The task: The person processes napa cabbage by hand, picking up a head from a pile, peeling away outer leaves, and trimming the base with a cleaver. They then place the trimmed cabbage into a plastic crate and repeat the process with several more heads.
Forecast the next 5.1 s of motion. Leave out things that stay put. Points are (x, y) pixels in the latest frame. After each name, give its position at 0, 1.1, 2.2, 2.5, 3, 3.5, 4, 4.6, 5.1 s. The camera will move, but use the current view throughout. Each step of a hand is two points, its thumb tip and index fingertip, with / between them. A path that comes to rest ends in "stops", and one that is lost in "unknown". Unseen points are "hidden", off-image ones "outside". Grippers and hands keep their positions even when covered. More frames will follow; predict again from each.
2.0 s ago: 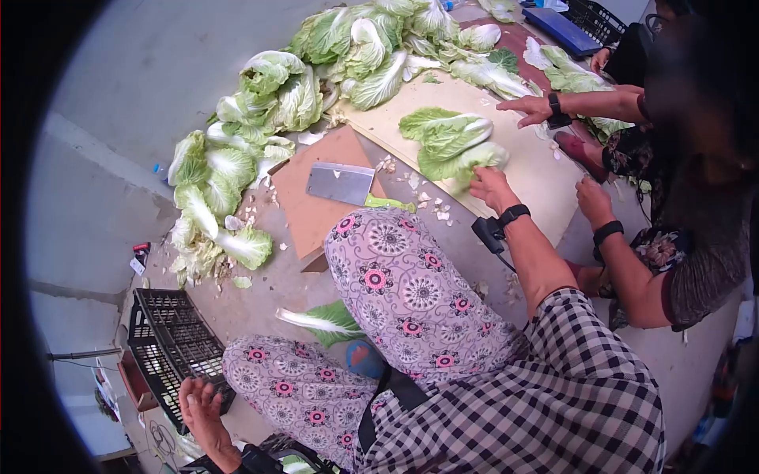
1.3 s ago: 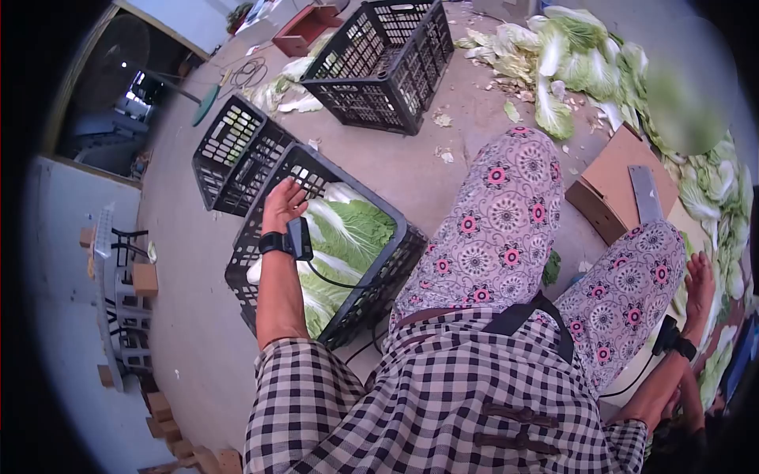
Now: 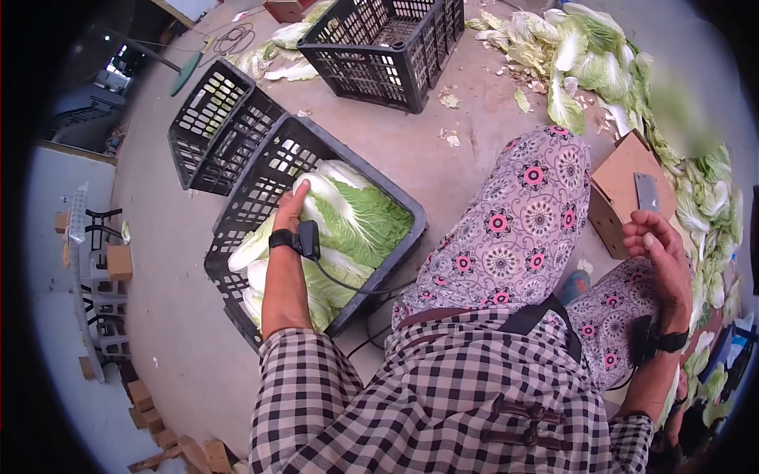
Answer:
large leafy green napa cabbage: (353, 216) (687, 260) (676, 246) (659, 241) (656, 230) (672, 235) (632, 227) (746, 285) (723, 292)
right hand: (646, 235)/(635, 218) (677, 263)/(721, 205) (723, 280)/(718, 228) (684, 260)/(702, 217) (705, 257)/(716, 235) (729, 259)/(731, 238) (739, 285)/(727, 225) (739, 291)/(744, 253) (730, 333)/(733, 329)

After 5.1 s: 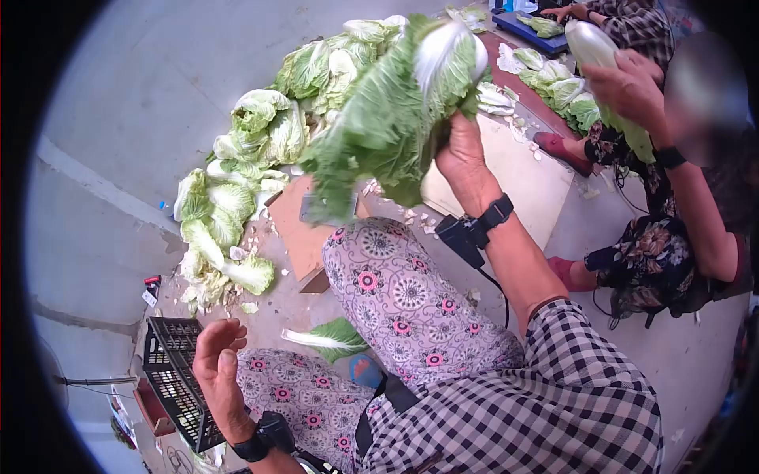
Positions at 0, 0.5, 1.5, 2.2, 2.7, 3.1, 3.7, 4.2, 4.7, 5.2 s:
large leafy green napa cabbage: (397, 113) (428, 163) hidden hidden hidden (540, 142) stops
small loose-leafed napa cabbage: hidden hidden outside outside outside (230, 457) (240, 429) (244, 334) (315, 184) (443, 156)
left hand: (230, 352)/(224, 324) (226, 350)/(226, 329) outside outside outside outside (169, 439)/(166, 418) (229, 372)/(200, 343) (221, 389)/(219, 365) (209, 436)/(211, 424)
right hand: (440, 98)/(442, 82) (455, 150)/(462, 148) (230, 364)/(227, 353) (243, 348)/(243, 343) (245, 351)/(245, 345) (250, 359)/(247, 357) (216, 344)/(222, 346) (216, 335)/(210, 323) (324, 122)/(308, 132) (457, 128)/(454, 135)

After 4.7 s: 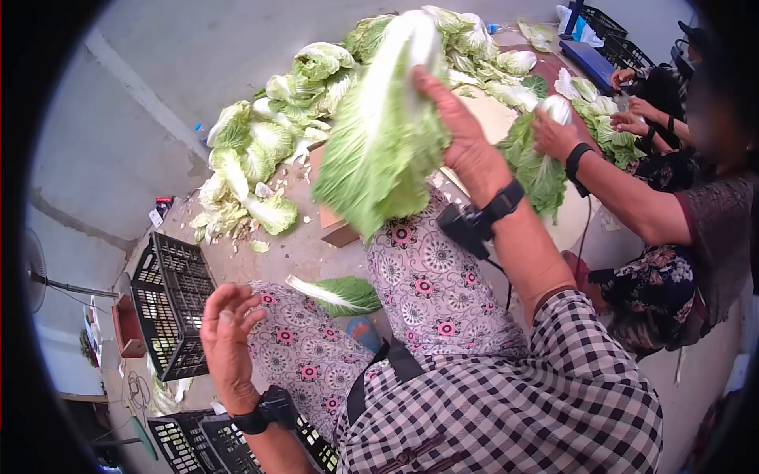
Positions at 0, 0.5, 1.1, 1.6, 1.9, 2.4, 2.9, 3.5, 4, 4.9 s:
small loose-leafed napa cabbage: (385, 130) (488, 152) (473, 161) stops
long pale napa cabbage: hidden hidden hidden outside outside outside (193, 417) (231, 386) (229, 338) (246, 291)
left hand: (225, 308)/(229, 285) (187, 367)/(191, 355) outside outside outside outside (143, 430)/(122, 392) (154, 407)/(148, 349) (204, 383)/(205, 330) (207, 345)/(197, 295)
right hand: (418, 75)/(394, 82) (508, 128)/(502, 135) (403, 91)/(395, 93) (263, 229)/(261, 221) (251, 247)/(255, 236) (226, 275)/(228, 269) (161, 261)/(163, 261) (209, 396)/(177, 323) (185, 316)/(186, 280) (212, 256)/(208, 267)

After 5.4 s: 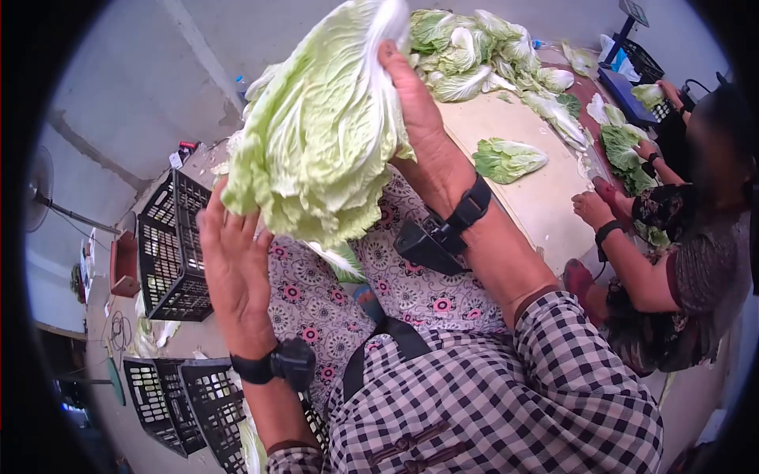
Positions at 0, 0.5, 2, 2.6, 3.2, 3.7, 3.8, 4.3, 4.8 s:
long pale napa cabbage: (326, 124) (404, 112) (549, 133) stops
small slim pale napa cabbage: (247, 456) (247, 456) (247, 456) (247, 456) (241, 450) (238, 447) (233, 445) (148, 385) (205, 228)
left hand: (200, 208)/(231, 179) (350, 33)/(357, 43) (165, 249)/(174, 229) (253, 466)/(250, 472) (240, 462)/(247, 454) (236, 458)/(246, 453) (229, 455)/(239, 455) (160, 396)/(140, 379) (251, 273)/(176, 204)
right hand: (386, 43)/(350, 51) (473, 65)/(443, 59) (318, 87)/(306, 89) (201, 307)/(204, 308) (204, 292)/(206, 294) (220, 281)/(220, 284) (222, 281)/(221, 283) (213, 281)/(210, 248) (232, 218)/(237, 163)

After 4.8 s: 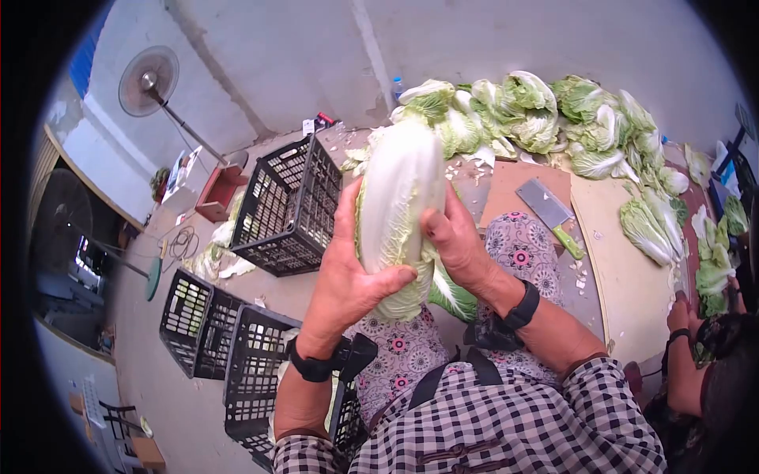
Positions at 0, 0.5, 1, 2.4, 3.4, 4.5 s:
small slim pale napa cabbage: (400, 213) (466, 162) (609, 200) hidden (625, 257) (625, 257)
plump pale green napa cabbage: (317, 402) (317, 402) (317, 402) (317, 402) (311, 381) (387, 246)
left hand: (411, 264)/(359, 181) (455, 221)/(420, 164) (405, 193)/(415, 182) (262, 391)/(265, 392) (293, 374)/(278, 369) (358, 278)/(328, 238)
right hand: (427, 216)/(415, 171) (495, 187)/(504, 141) (615, 199)/(621, 202) (427, 228)/(408, 219) (399, 264)/(390, 264) (420, 275)/(409, 203)

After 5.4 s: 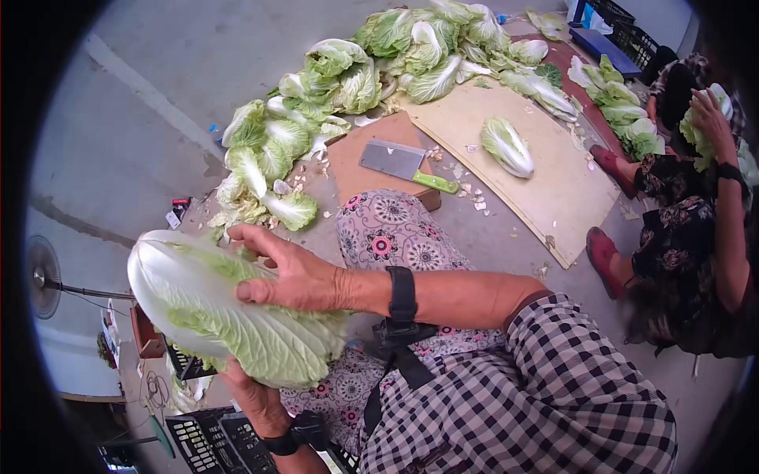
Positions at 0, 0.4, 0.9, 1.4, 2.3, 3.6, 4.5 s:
plump pale green napa cabbage: (231, 308) (240, 257) (241, 214) (419, 92) (546, 128) hidden hidden
left hand: (226, 352)/(229, 323) (286, 349)/(212, 301) (231, 310)/(203, 277) (234, 300)/(235, 273) (238, 288)/(239, 270) outside outside
right hand: (243, 310)/(234, 239) (254, 313)/(233, 250) (254, 286)/(255, 173) (455, 82)/(454, 82) (494, 120)/(488, 122) (271, 300)/(260, 301) (281, 284)/(275, 278)

